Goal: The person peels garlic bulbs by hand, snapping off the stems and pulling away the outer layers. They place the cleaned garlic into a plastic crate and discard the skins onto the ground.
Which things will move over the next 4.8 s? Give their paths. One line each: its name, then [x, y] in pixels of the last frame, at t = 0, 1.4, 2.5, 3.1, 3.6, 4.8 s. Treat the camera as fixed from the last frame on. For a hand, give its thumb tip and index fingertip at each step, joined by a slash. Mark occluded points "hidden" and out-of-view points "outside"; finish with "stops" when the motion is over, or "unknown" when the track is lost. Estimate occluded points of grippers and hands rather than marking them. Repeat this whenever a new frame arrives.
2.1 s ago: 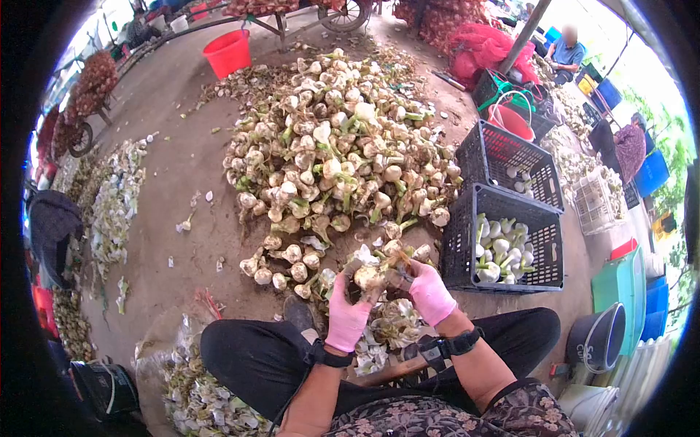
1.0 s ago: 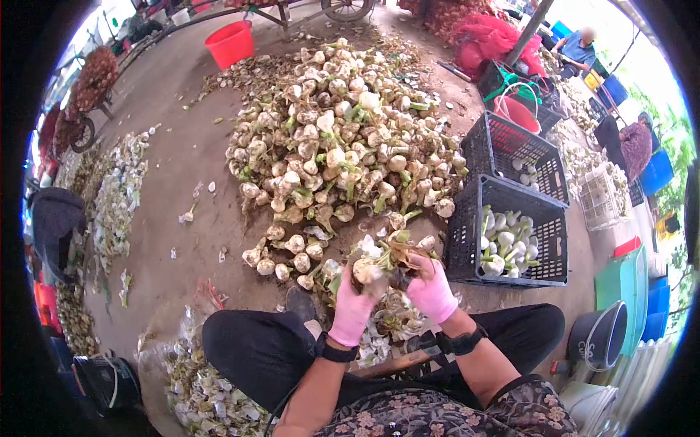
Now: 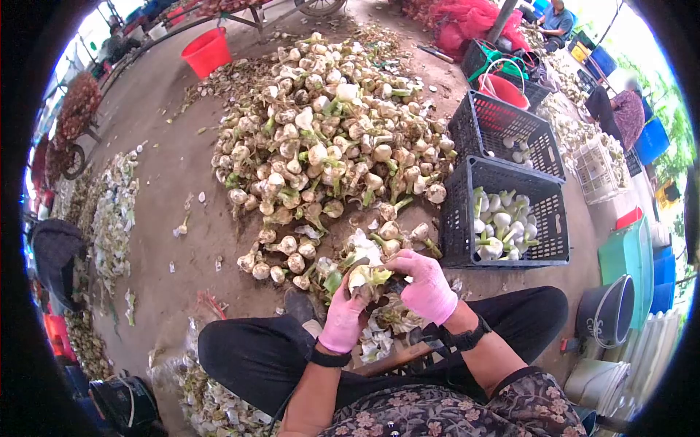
garlic bulb with short stem: [362, 281] [384, 296] [387, 309] [382, 302] [354, 280] [334, 274]
small peeling knife: hidden hidden [404, 296] [412, 285] [417, 276] hidden
left hand: [367, 288]/[366, 264] [377, 316]/[384, 295] [395, 318]/[393, 293] [396, 317]/[383, 288] [371, 286]/[358, 268] [334, 278]/[336, 264]
right hand: [401, 282]/[383, 268] [401, 258]/[394, 248] [407, 291]/[399, 283] [397, 297]/[383, 281] [402, 282]/[392, 276] [389, 249]/[385, 252]

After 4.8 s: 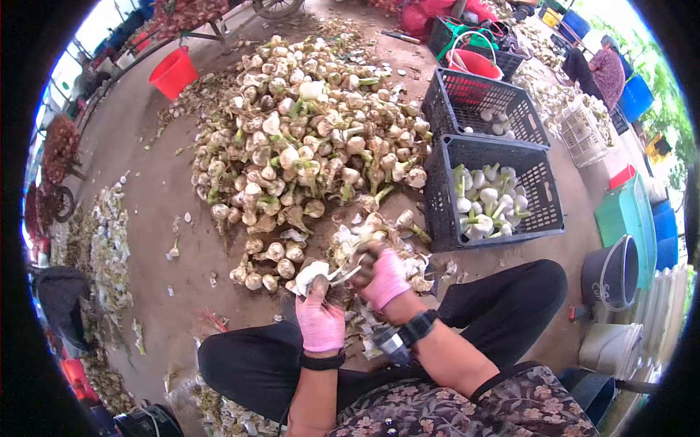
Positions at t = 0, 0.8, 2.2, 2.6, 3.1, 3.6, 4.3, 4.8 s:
garlic bulb with short stem: [313, 277] [429, 191] hidden hidden hidden hidden hidden hidden
large garlic bulb with green stem: [374, 222] [374, 222] [345, 280] [338, 280] [347, 272] [341, 270] [341, 275] [337, 274]
small peeling knife: hidden hidden hidden [356, 255] [377, 258] [363, 268] [371, 263] [372, 269]
left hand: [312, 281]/[314, 267] [345, 272]/[340, 255] [356, 293]/[333, 265] [349, 298]/[324, 266] [349, 290]/[333, 261] [304, 277]/[331, 264] [316, 279]/[330, 262] [338, 284]/[327, 263]
right hand: [367, 243]/[362, 247] [443, 194]/[428, 182] [350, 263]/[344, 245] [339, 262]/[333, 253] [355, 253]/[351, 244] [356, 260]/[355, 244] [352, 261]/[352, 246] [356, 275]/[351, 258]

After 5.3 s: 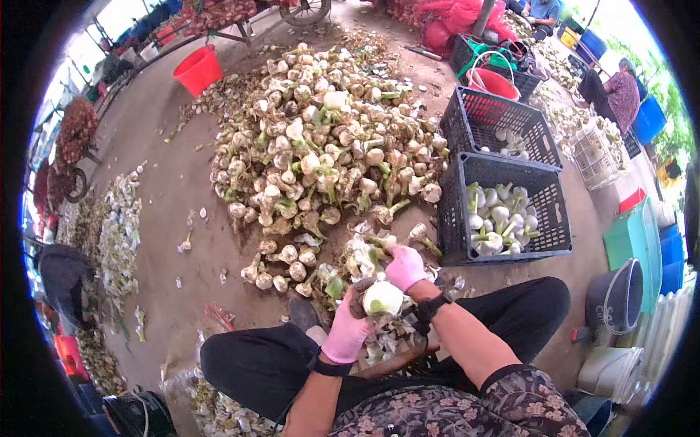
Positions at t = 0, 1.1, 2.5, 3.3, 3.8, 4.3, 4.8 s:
large garlic bulb with green stem: [382, 298] [370, 302] [368, 298] [429, 252] hidden hidden hidden
small garlic bulb with green stem: hidden [386, 240] [386, 240] [386, 240] [384, 232] [363, 274] [356, 292]
small peeling knife: hidden [381, 271] [388, 294] hidden hidden hidden [381, 273]
left hand: [388, 314]/[372, 281] [354, 294]/[371, 287] [361, 294]/[370, 284] [397, 288]/[376, 263] [375, 282]/[364, 268] [371, 293]/[355, 268] [362, 305]/[350, 278]
right hand: [389, 261]/[383, 251] [387, 274]/[378, 263] [393, 288]/[383, 278] [451, 237]/[431, 238] [390, 243]/[390, 234] [377, 273]/[367, 264] [363, 276]/[362, 265]

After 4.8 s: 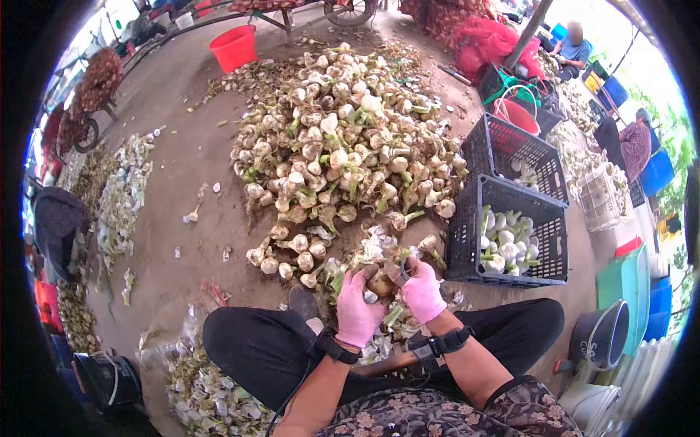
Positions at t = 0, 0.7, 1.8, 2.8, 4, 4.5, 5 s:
small garlic bulb with green stem: [381, 283] [386, 273] [392, 285] [495, 228] hidden hidden hidden
round garlic bulb with stalk: [428, 244] [428, 244] [428, 244] [428, 244] [373, 274] [378, 278] [382, 276]
small peeling knife: [404, 270] hidden hidden hidden [395, 245] [396, 257] [403, 258]
left hand: [380, 298]/[374, 270] [369, 276]/[381, 267] [391, 293]/[395, 270] [380, 288]/[362, 270] [376, 280]/[365, 258] [383, 290]/[366, 255] [397, 287]/[377, 254]
right hand: [386, 269]/[385, 260] [406, 272]/[406, 259] [414, 279]/[409, 271] [490, 240]/[482, 228] [394, 274]/[387, 243] [379, 254]/[378, 247] [394, 255]/[390, 244]

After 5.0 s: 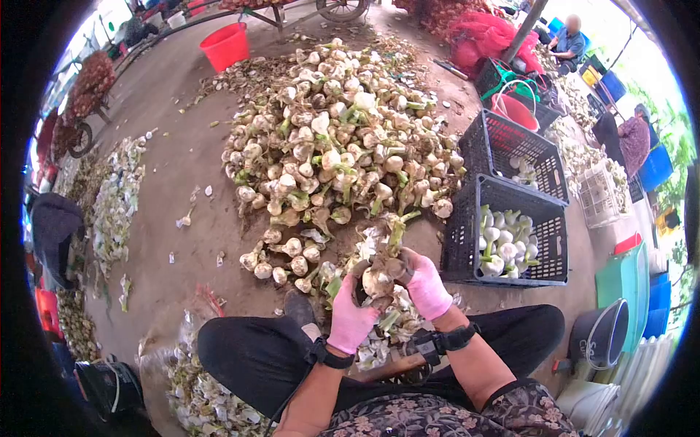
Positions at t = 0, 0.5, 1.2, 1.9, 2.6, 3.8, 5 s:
round garlic bulb with stalk: [377, 281] [374, 282] [359, 305] [360, 287] [357, 286] [341, 295] hidden
small peeling knife: [398, 268] [405, 268] hidden hidden [384, 287] hidden hidden
left hand: [391, 298]/[370, 264] [384, 294]/[373, 266] [323, 271]/[323, 265] [342, 275]/[338, 268] [368, 287]/[356, 270] [313, 276]/[328, 271] [370, 289]/[359, 278]
right hand: [388, 265]/[384, 253] [389, 268]/[387, 260] [382, 323]/[375, 311] [389, 283]/[393, 276] [387, 290]/[376, 281] [386, 312]/[365, 304] [399, 227]/[410, 214]

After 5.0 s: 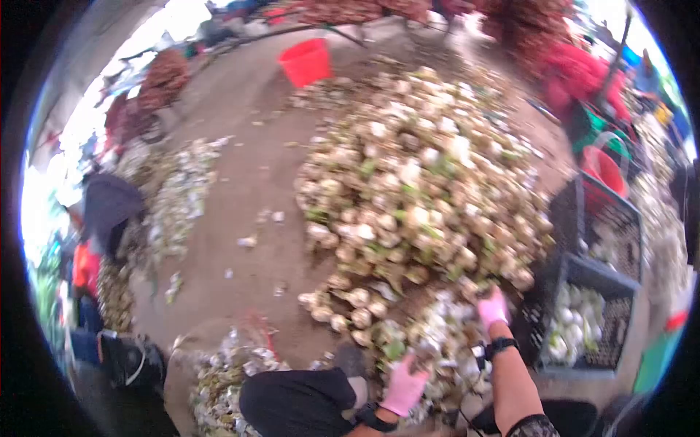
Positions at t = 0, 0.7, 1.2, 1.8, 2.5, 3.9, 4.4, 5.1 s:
garlic bulb with long green stem: [474, 291] [423, 350] [426, 357] [436, 351] [443, 369] [438, 397] [433, 390] [440, 412]
small peeling knife: hidden hidden hidden hidden hidden [462, 371] [464, 398] hidden
left hand: [428, 370]/[420, 354] [423, 376]/[413, 344] [415, 394]/[402, 360] [412, 357]/[413, 346] [435, 402]/[428, 367] [425, 401]/[442, 384] [434, 403]/[439, 377] [440, 428]/[451, 397]
right hand: [474, 297]/[488, 283] [438, 374]/[437, 350] [431, 362]/[436, 349] [455, 379]/[447, 364] [465, 361]/[463, 348] [465, 371]/[464, 367] [467, 399]/[458, 386] [462, 374]/[463, 367]

